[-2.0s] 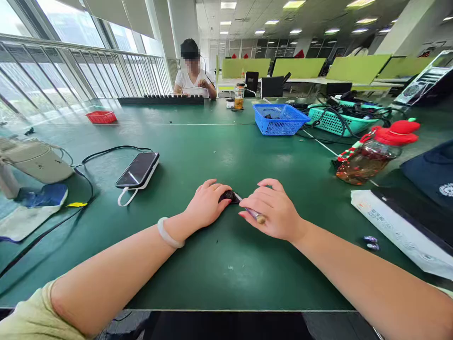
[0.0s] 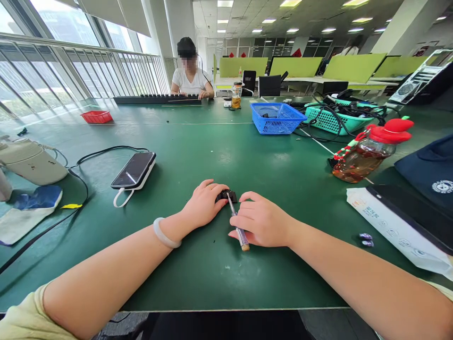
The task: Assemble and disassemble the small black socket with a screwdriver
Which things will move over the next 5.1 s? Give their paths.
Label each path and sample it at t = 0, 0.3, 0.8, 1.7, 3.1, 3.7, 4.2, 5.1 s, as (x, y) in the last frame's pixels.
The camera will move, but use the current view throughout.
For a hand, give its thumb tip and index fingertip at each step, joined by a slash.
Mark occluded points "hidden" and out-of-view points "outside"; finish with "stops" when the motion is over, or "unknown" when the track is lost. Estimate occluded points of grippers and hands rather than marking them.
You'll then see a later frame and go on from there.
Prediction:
clear-handled screwdriver: (238, 225) (244, 212) (251, 204) (250, 206) (246, 215) (246, 205) (246, 210) (239, 226)
left hand: (224, 199)/(228, 190) (224, 199)/(228, 191) (225, 201)/(229, 191) (227, 202)/(230, 192) (228, 202)/(231, 193) (230, 205)/(229, 196) (230, 203)/(228, 196) (226, 203)/(227, 195)
right hand: (230, 232)/(237, 227) (235, 211)/(238, 212) (241, 202)/(244, 203) (244, 204)/(245, 205) (239, 216)/(241, 216) (240, 206)/(241, 206) (239, 210)/(241, 210) (231, 231)/(238, 231)

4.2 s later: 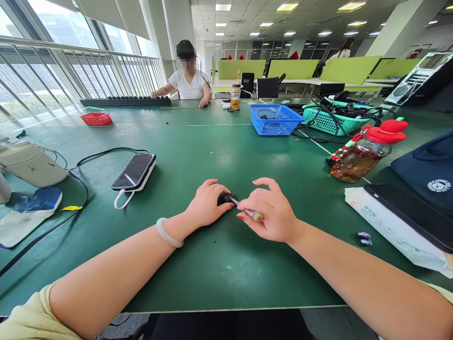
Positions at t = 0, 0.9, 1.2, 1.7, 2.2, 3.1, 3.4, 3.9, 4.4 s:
clear-handled screwdriver: (247, 211) (240, 227) (240, 226) (240, 226) (239, 227) (240, 234) stops
right hand: (240, 210)/(242, 210) (232, 232)/(239, 231) (232, 233)/(240, 231) (233, 233)/(239, 232) (232, 230)/(240, 230) (231, 241)/(244, 239) (230, 243)/(244, 238) (231, 235)/(245, 235) (229, 236)/(244, 236)

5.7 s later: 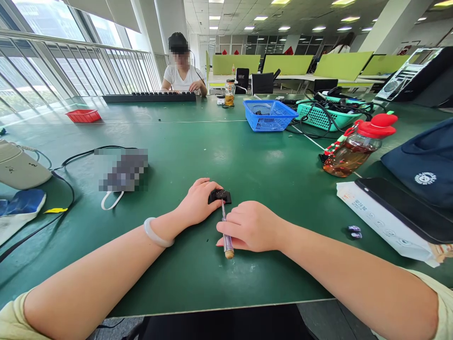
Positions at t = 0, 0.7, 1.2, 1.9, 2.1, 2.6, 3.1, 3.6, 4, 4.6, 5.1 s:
clear-handled screwdriver: (226, 231) (235, 220) (245, 199) (237, 216) (237, 216) (227, 235) (235, 229) (236, 230) (236, 231) (235, 230) (237, 224)
right hand: (218, 243)/(226, 232) (225, 221)/(230, 222) (237, 198)/(240, 208) (228, 216)/(233, 221) (228, 215)/(233, 220) (218, 242)/(230, 235) (218, 249)/(236, 230) (217, 246)/(236, 232) (217, 244)/(237, 232) (218, 239)/(235, 232) (222, 220)/(235, 225)

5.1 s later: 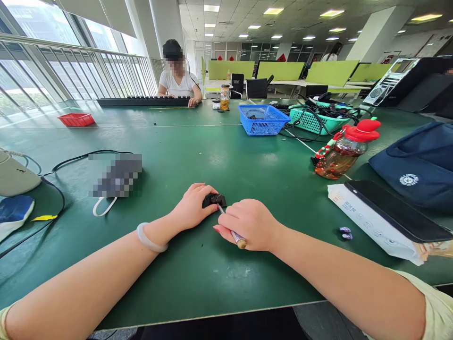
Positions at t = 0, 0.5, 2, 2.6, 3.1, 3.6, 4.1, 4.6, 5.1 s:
clear-handled screwdriver: (231, 229) (230, 233) (249, 183) (250, 182) (249, 183) (247, 185) (247, 183) (246, 184) (249, 181)
right hand: (217, 225)/(230, 230) (215, 234)/(231, 235) (247, 170)/(254, 181) (249, 168)/(255, 180) (247, 170)/(253, 181) (248, 173)/(250, 182) (244, 174)/(248, 180) (245, 174)/(251, 177) (247, 169)/(254, 175)

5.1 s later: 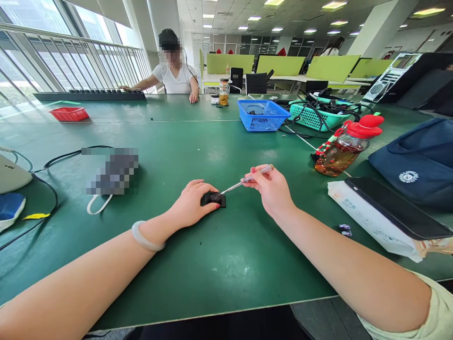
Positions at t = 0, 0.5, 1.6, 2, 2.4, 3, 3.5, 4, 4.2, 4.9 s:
clear-handled screwdriver: (248, 178) (245, 178) (239, 180) (244, 177) (245, 177) (241, 180) (246, 178) stops
right hand: (246, 166)/(253, 172) (246, 168)/(253, 171) (237, 171)/(246, 171) (248, 165)/(253, 167) (247, 166)/(251, 166) (243, 164)/(247, 171) (250, 163)/(252, 170) (247, 163)/(253, 170) (247, 164)/(252, 171) (253, 163)/(256, 168)

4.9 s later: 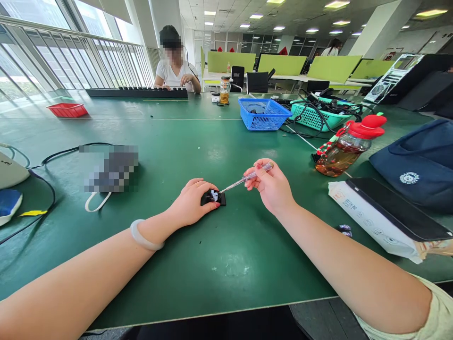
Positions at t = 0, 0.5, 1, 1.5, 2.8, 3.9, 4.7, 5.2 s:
clear-handled screwdriver: (248, 177) (247, 185) (243, 183) (249, 184) (240, 178) (241, 173) (231, 175) (230, 173)
black socket insert with metal terminals: (214, 195) (214, 201) (224, 218) stops
left hand: (219, 204)/(218, 194) (221, 213)/(219, 194) (215, 196)/(219, 187) (217, 200)/(219, 192) (217, 200)/(219, 192) (218, 202)/(218, 182) stops
right hand: (254, 162)/(257, 167) (252, 170)/(250, 172) (247, 175)/(245, 171) (248, 176)/(247, 172) (234, 177)/(238, 168) (242, 170)/(247, 157) (234, 175)/(231, 160) (233, 172)/(231, 155)

